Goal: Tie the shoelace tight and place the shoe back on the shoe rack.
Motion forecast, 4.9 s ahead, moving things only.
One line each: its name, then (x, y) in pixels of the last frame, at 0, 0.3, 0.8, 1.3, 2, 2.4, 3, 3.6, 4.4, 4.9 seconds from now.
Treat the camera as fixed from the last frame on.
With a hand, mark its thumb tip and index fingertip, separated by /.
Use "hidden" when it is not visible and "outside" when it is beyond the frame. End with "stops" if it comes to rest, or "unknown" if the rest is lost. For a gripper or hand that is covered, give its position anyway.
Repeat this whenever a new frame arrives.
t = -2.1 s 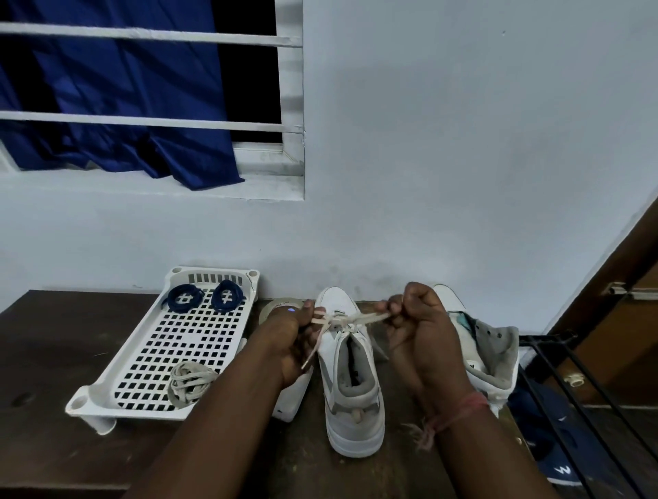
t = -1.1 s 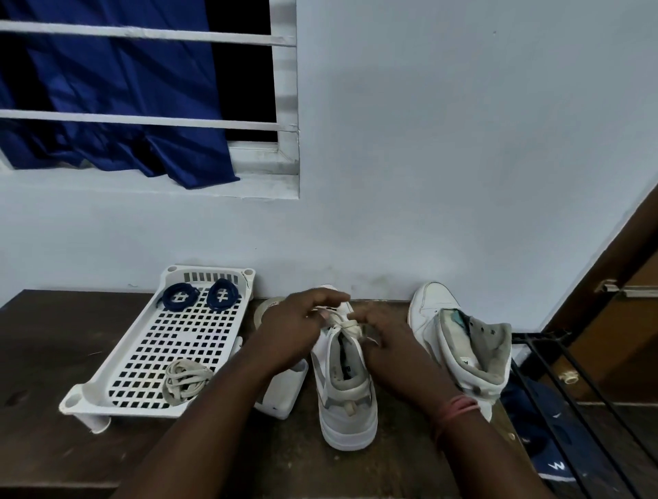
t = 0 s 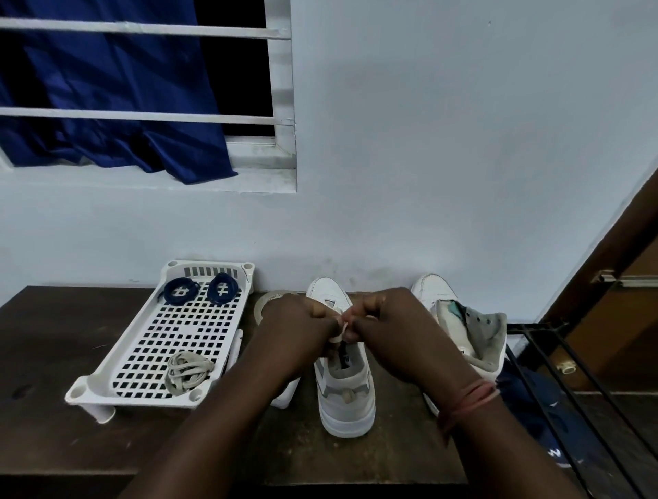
white sneaker: (343, 365) (343, 368) (341, 374) (337, 371) (338, 369) (348, 362) (362, 356) (415, 389) (396, 354) (443, 349)
white sneaker: (461, 331) (461, 331) (461, 331) (461, 331) (461, 331) (461, 331) (459, 362) (470, 310) (345, 350) (351, 365)
beige shoelace: (340, 329) (346, 343) (336, 330) (332, 321) (335, 326) (346, 315) (356, 316) (376, 318) (403, 322) (454, 314)
left hand: (337, 326)/(348, 335) (325, 345)/(351, 348) (336, 340)/(337, 341) (342, 346)/(325, 344) (336, 351)/(331, 349) (344, 339)/(334, 343) (362, 344)/(357, 353) (386, 255)/(396, 275) (299, 335)/(311, 334) (318, 336)/(322, 336)
right hand: (352, 324)/(342, 334) (354, 347)/(337, 343) (343, 345)/(338, 350) (334, 350)/(338, 346) (335, 349)/(347, 347) (344, 344)/(357, 337) (459, 346)/(469, 343) (481, 251)/(466, 270) (424, 347)/(413, 350) (466, 343)/(471, 349)

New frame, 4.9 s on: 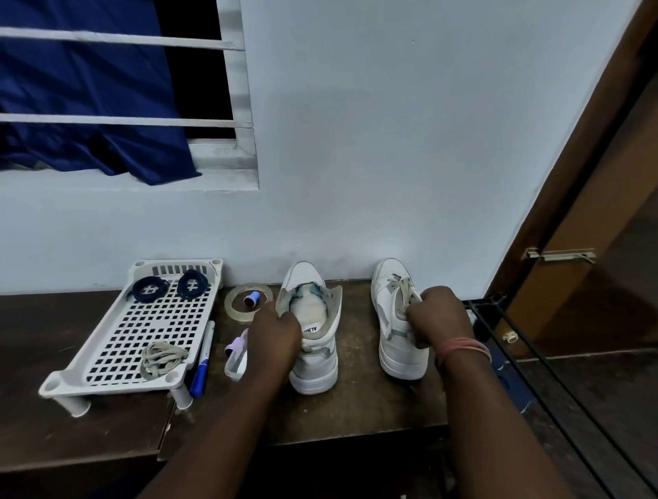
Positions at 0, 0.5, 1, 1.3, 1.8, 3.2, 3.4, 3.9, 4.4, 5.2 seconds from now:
white sneaker: (311, 329) (301, 329) (273, 313) (273, 313) (273, 313) (300, 321) (311, 338) (314, 343) (317, 345) (317, 350)
beige shoelace: (161, 359) (161, 359) (161, 359) (165, 365) (201, 297) (236, 317) (260, 321) (273, 339) (276, 341) (228, 329)
left hand: (284, 315)/(289, 315) (287, 297)/(293, 310) (136, 326)/(149, 319) (161, 346)/(164, 338) (193, 297)/(199, 281) (233, 261)/(239, 260) (263, 274)/(266, 274) (277, 287)/(288, 296) (292, 298)/(296, 298) (296, 303)/(306, 293)
right hand: (413, 311)/(417, 316) (329, 308)/(334, 295) (220, 305)/(221, 302) (168, 351)/(175, 346) (221, 285)/(214, 287) (321, 304)/(311, 289) (332, 318)/(317, 308) (313, 298)/(311, 299) (312, 301)/(311, 303) (313, 306)/(315, 313)

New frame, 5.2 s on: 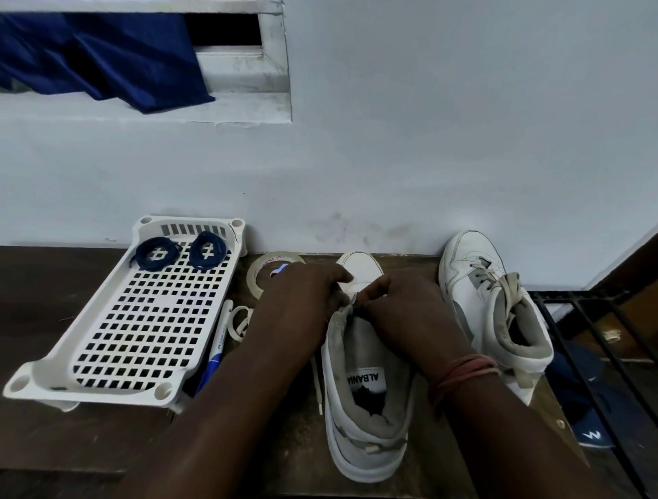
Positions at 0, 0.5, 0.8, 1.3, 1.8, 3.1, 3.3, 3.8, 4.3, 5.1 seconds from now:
white sneaker: (365, 372) (366, 372) (369, 371) (384, 386) (370, 381) (370, 371) (369, 370) (363, 372) (372, 371) (371, 370)
beige shoelace: (243, 324) (242, 326) (311, 332) (262, 326) (256, 327) (395, 250) (416, 241) (242, 325) (456, 213) (411, 243)
left hand: (338, 292)/(352, 279) (350, 289)/(351, 296) (337, 243)/(346, 246) (352, 288)/(360, 285) (348, 294)/(344, 308) (341, 297)/(346, 299) (345, 297)/(346, 297) (344, 298)/(347, 300) (342, 298)/(342, 302) (344, 299)/(341, 305)
right hand: (361, 299)/(363, 309) (366, 302)/(357, 307) (387, 251)/(375, 250) (387, 284)/(386, 305) (379, 296)/(360, 289) (445, 204)/(451, 213) (396, 243)/(405, 244) (365, 293)/(373, 289) (500, 164)/(496, 171) (428, 204)/(414, 213)

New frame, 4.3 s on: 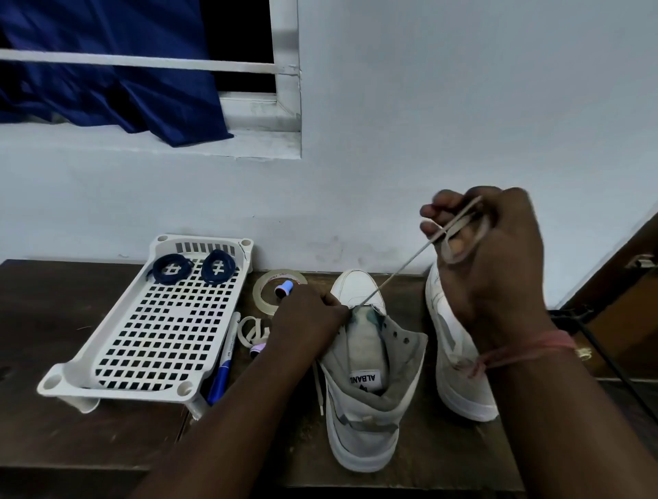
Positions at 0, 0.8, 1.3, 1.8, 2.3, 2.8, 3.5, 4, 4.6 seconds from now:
beige shoelace: (437, 237) (402, 261) (387, 290) (360, 299) (280, 201) (285, 302) (367, 253) (320, 292) (325, 284)
left hand: (342, 309)/(342, 314) (343, 311)/(340, 316) (348, 316)/(334, 325) (359, 294)/(335, 311) (263, 188)/(254, 165) (271, 203)/(282, 186) (385, 257)/(385, 244) (288, 273)/(294, 249) (286, 231)/(303, 233)
right hand: (469, 200)/(465, 206) (415, 229)/(404, 237) (371, 299)/(370, 283) (361, 300)/(367, 312) (372, 272)/(394, 297) (386, 228)/(384, 257) (388, 225)/(370, 233) (462, 212)/(449, 195) (393, 275)/(388, 281)

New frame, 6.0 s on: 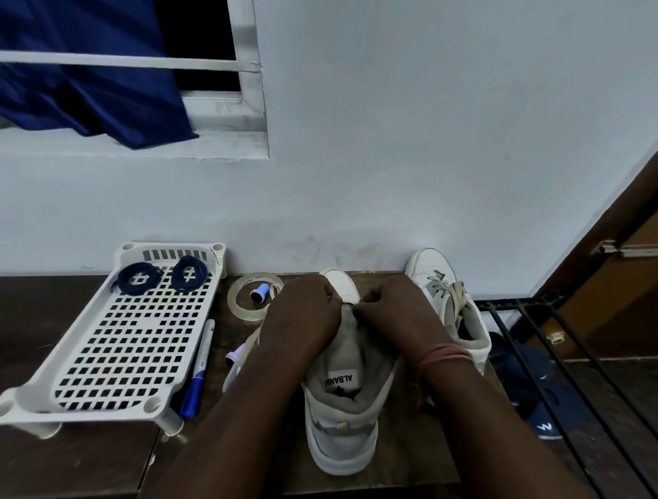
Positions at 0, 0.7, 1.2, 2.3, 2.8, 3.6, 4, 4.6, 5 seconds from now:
beige shoelace: (344, 302) (261, 330) (343, 310) (324, 309) (365, 306) (360, 290) (325, 311) (278, 254) (311, 166)
left hand: (329, 294)/(331, 304) (338, 305)/(343, 317) (336, 307)/(340, 314) (327, 325)/(300, 300) (324, 323)/(302, 292) (324, 303)/(306, 317) (300, 293)/(285, 320) (238, 179)/(259, 206) outside
right hand: (361, 308)/(365, 319) (357, 312)/(353, 314) (353, 309)/(347, 316) (357, 315)/(355, 320) (413, 223)/(414, 239) (381, 276)/(384, 278) (354, 309)/(373, 323) (391, 236)/(377, 234) outside

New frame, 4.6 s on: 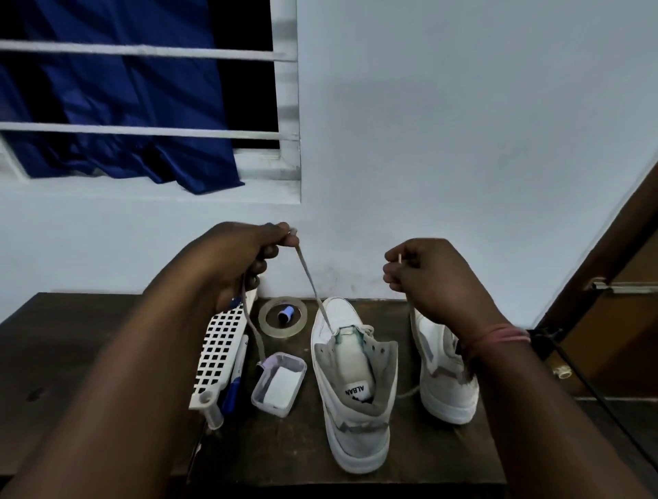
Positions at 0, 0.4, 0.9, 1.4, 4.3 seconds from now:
beige shoelace: (311, 280) (342, 222) (369, 100) (372, 89) (390, 62)
left hand: (285, 224)/(298, 244) (284, 98)/(305, 116) outside outside outside
right hand: (397, 269)/(386, 266) (388, 40)/(370, 55) outside outside outside

